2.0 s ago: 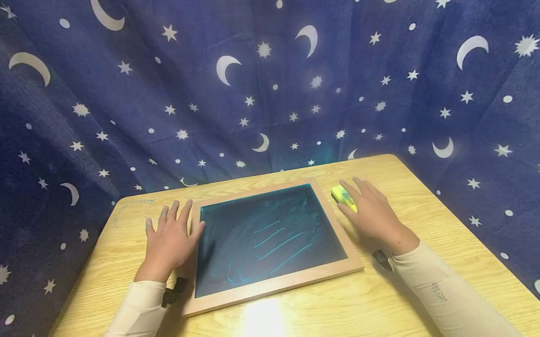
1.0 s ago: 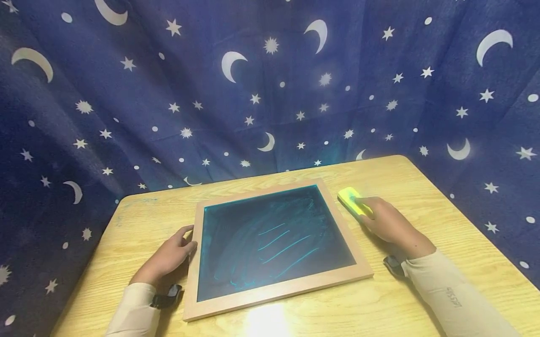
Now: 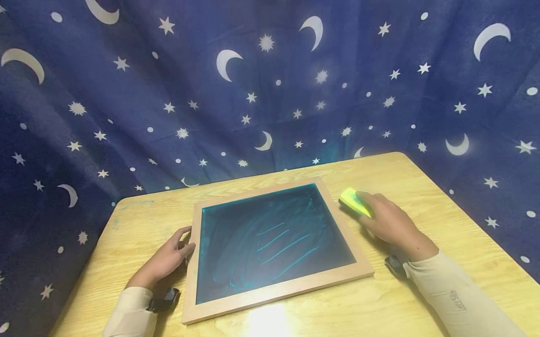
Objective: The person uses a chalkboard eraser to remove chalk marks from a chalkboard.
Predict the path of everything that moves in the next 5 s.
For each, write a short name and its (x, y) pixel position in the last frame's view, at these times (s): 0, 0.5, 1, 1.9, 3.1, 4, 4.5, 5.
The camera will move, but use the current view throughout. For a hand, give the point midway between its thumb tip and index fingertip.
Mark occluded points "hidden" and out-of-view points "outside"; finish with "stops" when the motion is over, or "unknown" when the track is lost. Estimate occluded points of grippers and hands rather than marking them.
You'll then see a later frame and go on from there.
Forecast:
yellow chalkboard eraser: (356, 203) (340, 211) (332, 221) (333, 236) (309, 261) (333, 237) (333, 240) (322, 252)
right hand: (364, 204) (345, 213) (335, 222) (338, 239) (312, 267) (336, 242) (336, 245) (323, 257)

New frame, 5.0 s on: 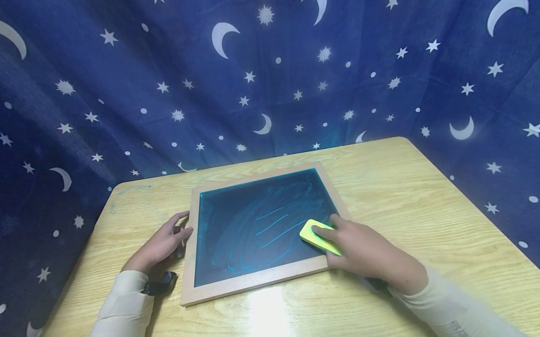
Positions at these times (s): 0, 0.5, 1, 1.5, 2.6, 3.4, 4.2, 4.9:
yellow chalkboard eraser: (321, 238) (317, 240) (333, 228) (336, 227) (294, 250) (306, 239) (311, 238) (295, 253)
right hand: (322, 244) (319, 247) (337, 234) (338, 233) (296, 257) (309, 248) (313, 246) (296, 261)

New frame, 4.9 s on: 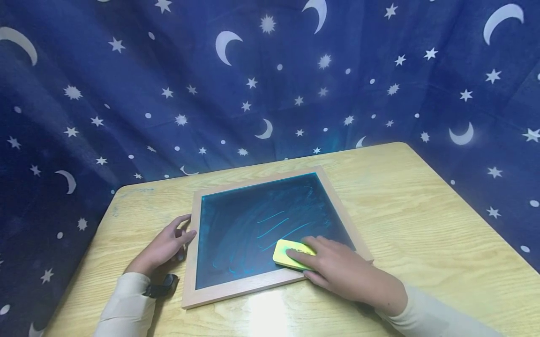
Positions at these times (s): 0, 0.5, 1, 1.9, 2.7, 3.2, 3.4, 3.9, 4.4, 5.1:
yellow chalkboard eraser: (295, 256) (308, 246) (319, 230) (328, 216) (310, 232) (297, 251) (296, 251) (299, 240) (314, 222) (315, 221)
right hand: (297, 264) (309, 255) (324, 238) (331, 223) (310, 240) (299, 261) (299, 261) (302, 249) (319, 229) (322, 229)

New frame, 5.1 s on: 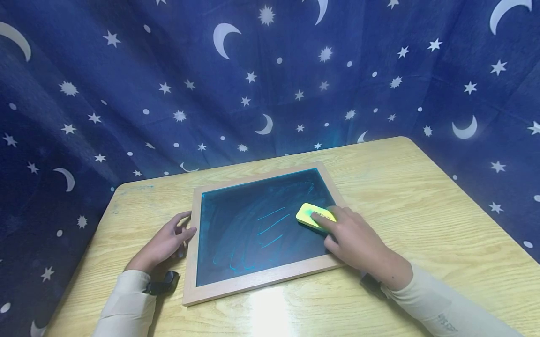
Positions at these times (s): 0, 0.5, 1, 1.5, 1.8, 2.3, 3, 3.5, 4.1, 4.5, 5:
yellow chalkboard eraser: (316, 218) (306, 226) (291, 237) (276, 246) (271, 252) (277, 247) (297, 228) (308, 216) (294, 229) (281, 247) (279, 250)
right hand: (323, 225) (314, 234) (298, 245) (282, 256) (276, 261) (284, 254) (305, 235) (316, 225) (301, 237) (287, 255) (287, 257)

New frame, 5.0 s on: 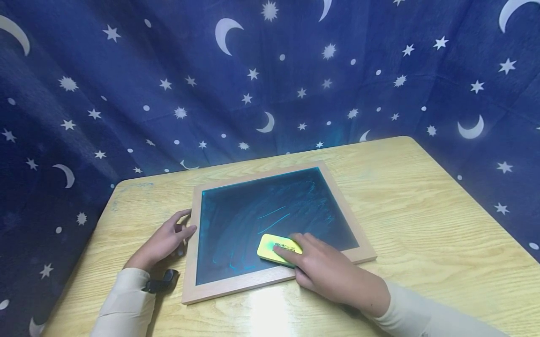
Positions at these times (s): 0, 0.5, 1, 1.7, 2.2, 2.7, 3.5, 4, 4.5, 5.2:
yellow chalkboard eraser: (279, 250) (294, 228) (308, 212) (304, 212) (285, 233) (273, 252) (294, 220) (306, 211) (298, 216) (274, 233)
right hand: (288, 258) (302, 235) (315, 220) (312, 221) (292, 241) (281, 260) (301, 229) (314, 220) (304, 226) (280, 242)

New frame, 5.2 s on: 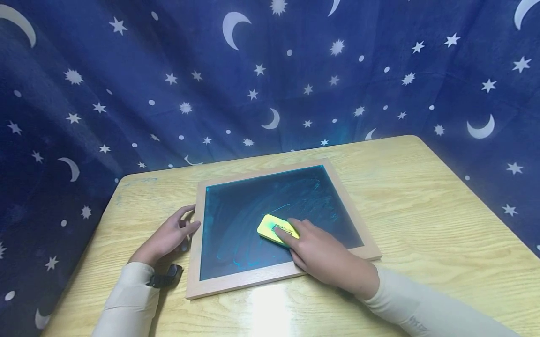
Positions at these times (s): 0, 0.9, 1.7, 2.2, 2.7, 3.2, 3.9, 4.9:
yellow chalkboard eraser: (278, 231) (268, 240) (299, 207) (304, 204) (289, 212) (266, 243) (271, 226) (304, 199)
right hand: (285, 240) (274, 248) (305, 216) (309, 214) (296, 221) (272, 254) (279, 234) (311, 209)

